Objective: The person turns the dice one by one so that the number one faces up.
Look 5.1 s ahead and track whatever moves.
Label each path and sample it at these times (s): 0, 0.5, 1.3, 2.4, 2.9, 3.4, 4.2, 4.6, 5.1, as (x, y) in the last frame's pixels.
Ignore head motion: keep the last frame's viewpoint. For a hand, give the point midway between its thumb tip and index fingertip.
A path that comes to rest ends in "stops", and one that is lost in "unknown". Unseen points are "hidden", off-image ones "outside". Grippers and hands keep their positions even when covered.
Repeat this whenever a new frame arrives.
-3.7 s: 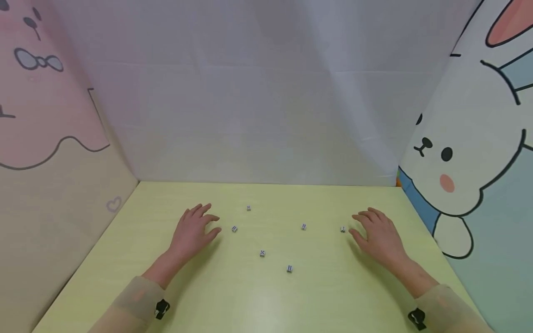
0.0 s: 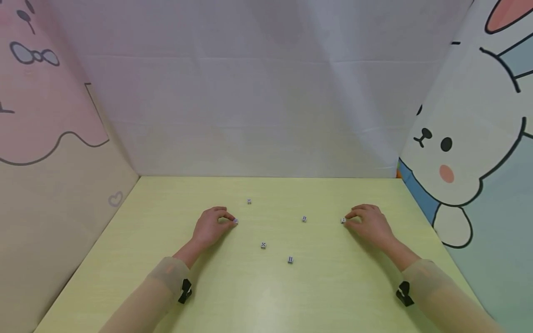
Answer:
small white die: (343, 221) (340, 222) (340, 221) (327, 221) stops
right hand: (345, 221) (341, 222) (341, 222) (329, 221) stops

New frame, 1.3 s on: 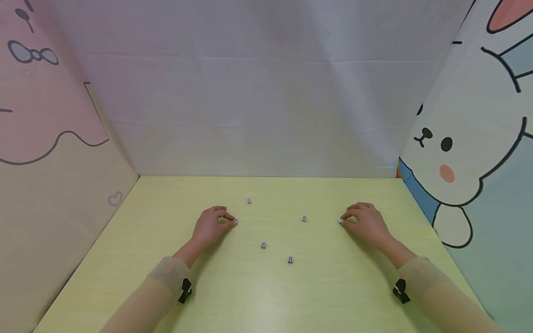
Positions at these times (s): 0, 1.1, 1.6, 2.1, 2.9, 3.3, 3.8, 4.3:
small white die: (340, 221) (327, 221) stops
right hand: (341, 222) (329, 221) stops

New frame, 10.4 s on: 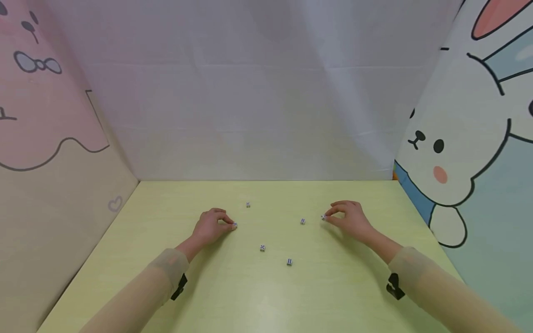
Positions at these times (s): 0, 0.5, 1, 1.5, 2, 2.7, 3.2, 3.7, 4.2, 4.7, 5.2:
right hand: (325, 218) (324, 215) (320, 224) (318, 227) (320, 227) (324, 226) (323, 225) (321, 226) (320, 227) (319, 223) (321, 216)

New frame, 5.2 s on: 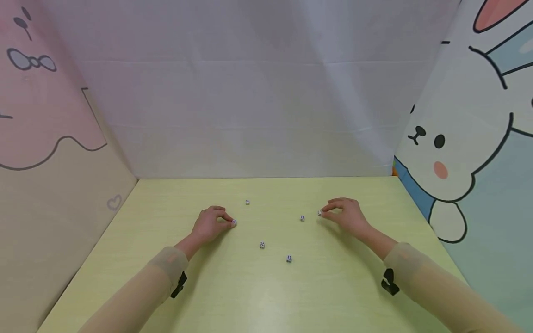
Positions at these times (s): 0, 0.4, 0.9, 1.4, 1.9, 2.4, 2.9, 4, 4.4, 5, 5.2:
right hand: (321, 213) (322, 208) (320, 219) (317, 222) (321, 224) (324, 223) (325, 217) (320, 224) stops

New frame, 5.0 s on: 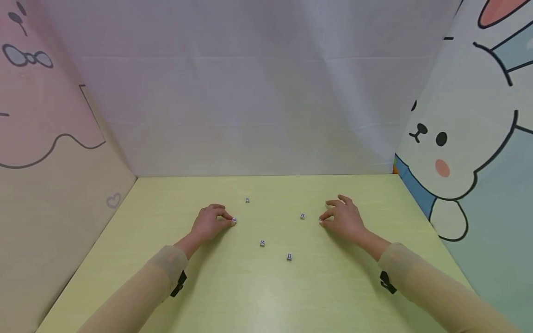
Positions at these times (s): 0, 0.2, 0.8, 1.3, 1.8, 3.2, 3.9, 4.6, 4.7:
small white die: (321, 221) (322, 221) (322, 221) (322, 220) (321, 220) (320, 216) (320, 204) (316, 218) (316, 219)
right hand: (321, 223) (322, 222) (325, 219) (324, 220) (323, 221) (321, 216) (322, 205) (318, 218) (318, 219)

